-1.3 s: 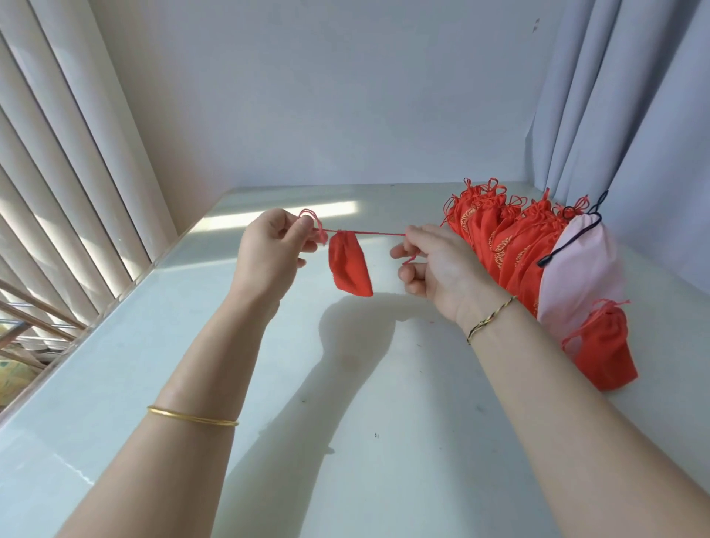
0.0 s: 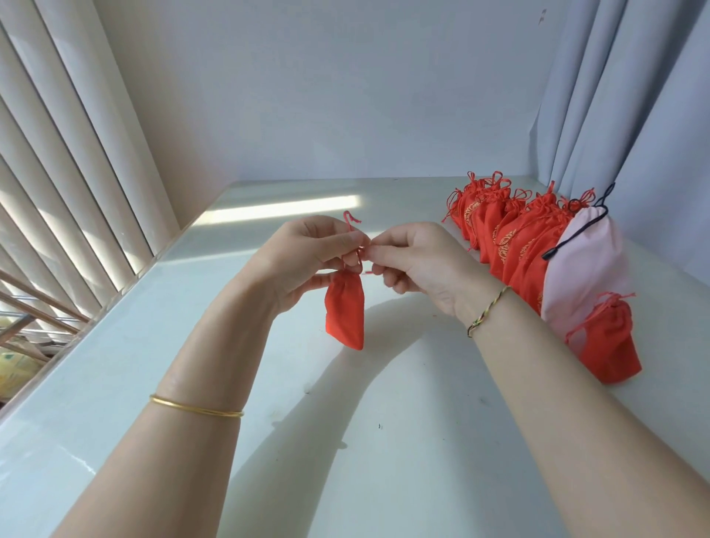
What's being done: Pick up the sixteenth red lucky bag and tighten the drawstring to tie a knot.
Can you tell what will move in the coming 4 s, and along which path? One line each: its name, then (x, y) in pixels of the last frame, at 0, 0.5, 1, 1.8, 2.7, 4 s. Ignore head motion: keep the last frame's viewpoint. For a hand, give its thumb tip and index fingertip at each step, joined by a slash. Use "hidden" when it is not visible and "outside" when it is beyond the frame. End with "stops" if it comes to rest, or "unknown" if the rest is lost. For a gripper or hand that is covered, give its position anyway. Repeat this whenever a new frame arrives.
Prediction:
small red drawstring lucky bag: (345, 308) (370, 301) (357, 292) (374, 286) (623, 385) (597, 350)
left hand: (364, 238)/(364, 248) (358, 254)/(359, 240) (356, 244)/(367, 230) (321, 231)/(331, 241) (633, 384)/(601, 365) (584, 353)/(556, 330)
right hand: (365, 252)/(364, 258) (382, 246)/(374, 259) (367, 243)/(371, 250) (392, 255)/(393, 258) (623, 355)/(638, 328) (619, 328)/(635, 336)

